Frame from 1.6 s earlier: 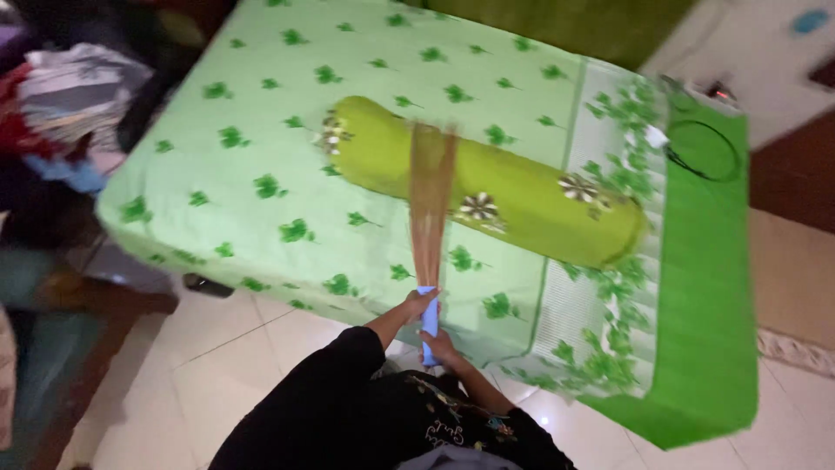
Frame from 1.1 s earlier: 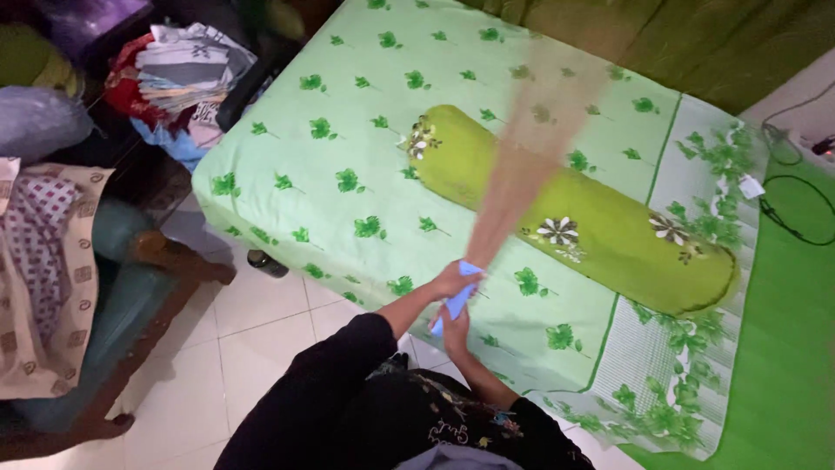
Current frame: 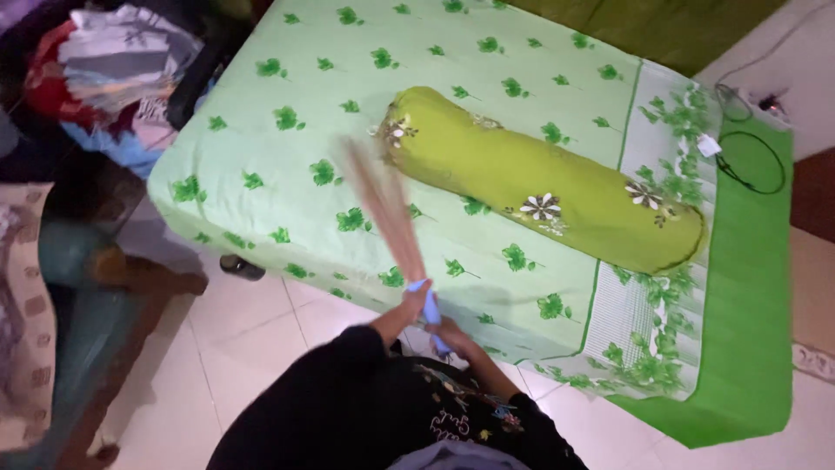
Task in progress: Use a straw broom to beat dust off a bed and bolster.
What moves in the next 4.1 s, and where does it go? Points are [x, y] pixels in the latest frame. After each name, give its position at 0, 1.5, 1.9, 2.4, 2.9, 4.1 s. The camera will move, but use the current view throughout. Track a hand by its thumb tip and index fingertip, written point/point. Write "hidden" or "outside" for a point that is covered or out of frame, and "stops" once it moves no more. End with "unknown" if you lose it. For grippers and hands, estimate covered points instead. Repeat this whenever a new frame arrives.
straw broom with blue handle: [401, 242] [563, 279] [821, 348] [686, 333] [718, 344] [673, 288]
left hand: [440, 267]/[441, 280] [582, 335]/[573, 344] [734, 412]/[731, 391] [689, 386]/[680, 387] [723, 403]/[714, 399] [656, 360]/[646, 360]
right hand: [425, 327]/[427, 325] [533, 369]/[531, 370] [659, 398]/[666, 391] [657, 412]/[637, 414] [677, 417]/[653, 419] [627, 387]/[612, 379]

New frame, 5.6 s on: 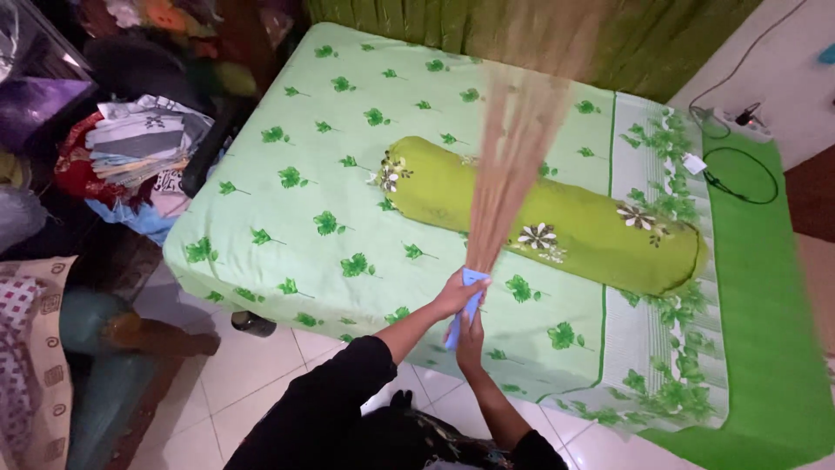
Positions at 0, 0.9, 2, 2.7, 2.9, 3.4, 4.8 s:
straw broom with blue handle: [497, 202] [450, 208] [567, 295] [629, 323] [748, 323] [675, 331] [428, 279]
left hand: [486, 280]/[482, 282] [451, 280]/[454, 285] [600, 345]/[596, 351] [660, 378]/[650, 386] [719, 392]/[704, 389] [691, 393]/[679, 399] [466, 321]/[463, 330]
right hand: [465, 311]/[460, 304] [424, 328]/[427, 328] [557, 391]/[556, 388] [605, 408]/[601, 410] [654, 398]/[653, 395] [633, 412]/[628, 417] [444, 367]/[446, 372]

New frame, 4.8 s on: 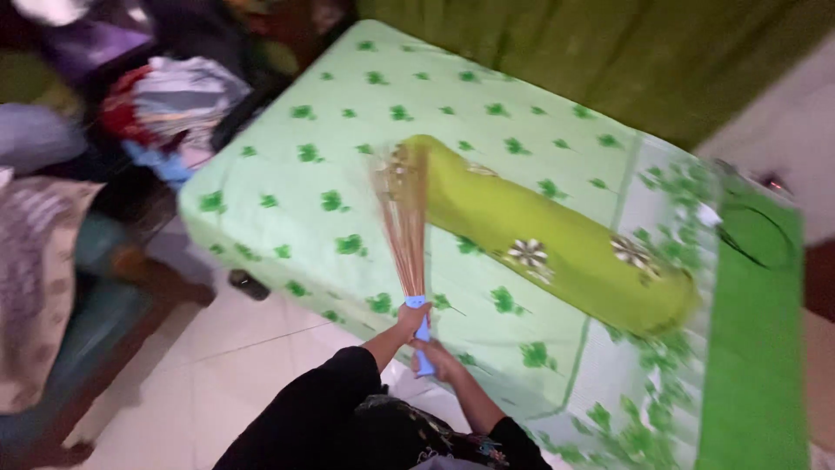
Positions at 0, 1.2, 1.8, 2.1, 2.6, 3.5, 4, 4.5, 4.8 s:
straw broom with blue handle: [410, 255] [540, 283] [698, 349] [552, 309] [590, 296] [441, 260] [449, 194] [376, 234] [408, 204]
left hand: [437, 300]/[433, 307] [547, 332]/[534, 335] [657, 415]/[642, 410] [581, 368]/[572, 377] [574, 366]/[564, 368] [480, 302]/[475, 310] [461, 258]/[454, 264] [416, 267]/[413, 274] [429, 253]/[424, 261]
right hand: [409, 339]/[410, 345] [495, 352]/[492, 351] [592, 410]/[588, 412] [525, 403]/[525, 407] [513, 382]/[513, 386] [454, 342]/[453, 347] [428, 298]/[431, 298] [393, 312]/[394, 321] [406, 299]/[407, 303]

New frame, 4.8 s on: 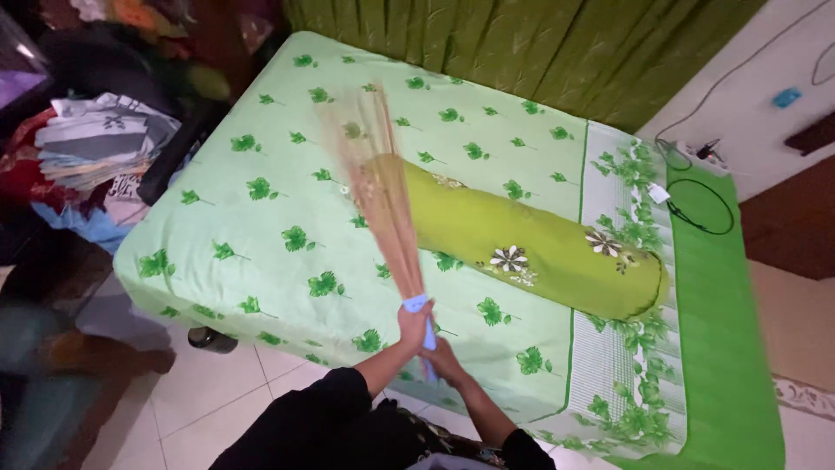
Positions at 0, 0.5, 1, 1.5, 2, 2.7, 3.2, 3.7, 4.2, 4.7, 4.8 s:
straw broom with blue handle: [399, 245] [456, 281] [655, 344] [586, 319] [694, 348] [593, 294] [574, 322] [601, 309] [672, 354] [447, 261] [446, 246]
left hand: [433, 298]/[429, 307] [481, 333]/[475, 339] [606, 390]/[595, 386] [611, 380]/[602, 386] [688, 412]/[674, 414] [615, 361]/[606, 365] [607, 382]/[597, 390] [620, 375]/[609, 380] [648, 390]/[637, 390] [480, 303]/[473, 311] [476, 292]/[473, 300]
right hand: [414, 346]/[415, 349] [438, 366]/[438, 371] [541, 375]/[544, 377] [558, 402]/[557, 401] [617, 417]/[613, 417] [577, 399]/[572, 394] [540, 396]/[535, 394] [548, 398]/[546, 400] [518, 382]/[513, 388] [443, 348]/[444, 354] [442, 342]/[444, 347]

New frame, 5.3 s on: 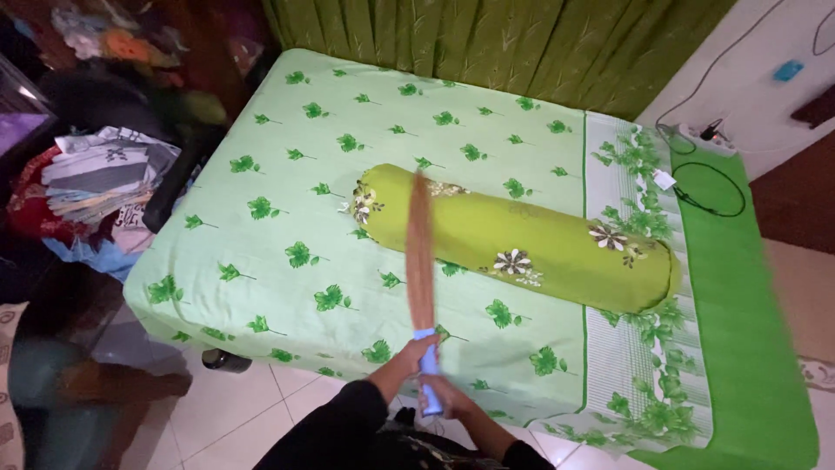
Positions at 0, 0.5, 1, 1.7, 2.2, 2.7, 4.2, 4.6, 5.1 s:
straw broom with blue handle: [420, 287] [518, 262] [411, 282] [430, 282] [558, 321] [757, 364] [657, 331] [459, 322] [470, 281]
left hand: [452, 328]/[448, 336] [501, 327]/[490, 326] [452, 322]/[448, 331] [467, 325]/[460, 335] [577, 371]/[566, 378] [715, 427]/[698, 423] [643, 401]/[626, 400] [504, 372]/[499, 384] [480, 346]/[467, 352]
right hand: [419, 373]/[421, 380] [447, 342]/[445, 349] [427, 375]/[425, 377] [438, 377]/[438, 381] [520, 401]/[518, 409] [630, 419]/[635, 418] [567, 407]/[562, 409] [484, 426]/[481, 436] [456, 378]/[448, 372]

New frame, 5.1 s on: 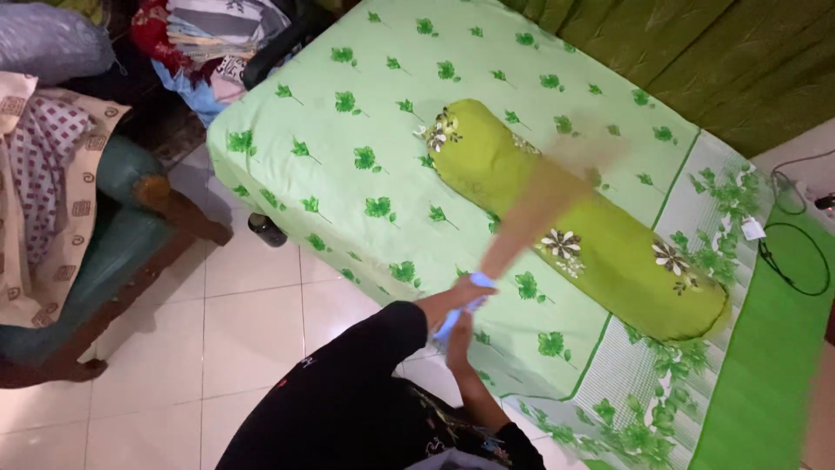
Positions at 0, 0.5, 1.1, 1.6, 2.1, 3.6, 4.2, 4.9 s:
straw broom with blue handle: [518, 228] [501, 203] [439, 234] [535, 273] [686, 298] [690, 361] [539, 252] [519, 206]
left hand: [503, 286]/[488, 287] [493, 268]/[483, 273] [461, 282]/[456, 290] [535, 331]/[525, 336] [656, 347]/[642, 344] [668, 405]/[651, 398] [540, 320]/[534, 328] [517, 269]/[510, 274]
right hand: [468, 305]/[463, 298] [468, 292]/[456, 291] [440, 313]/[440, 312] [501, 347]/[491, 351] [619, 357]/[616, 354] [607, 405]/[607, 398] [516, 346]/[513, 340] [489, 291]/[485, 289]

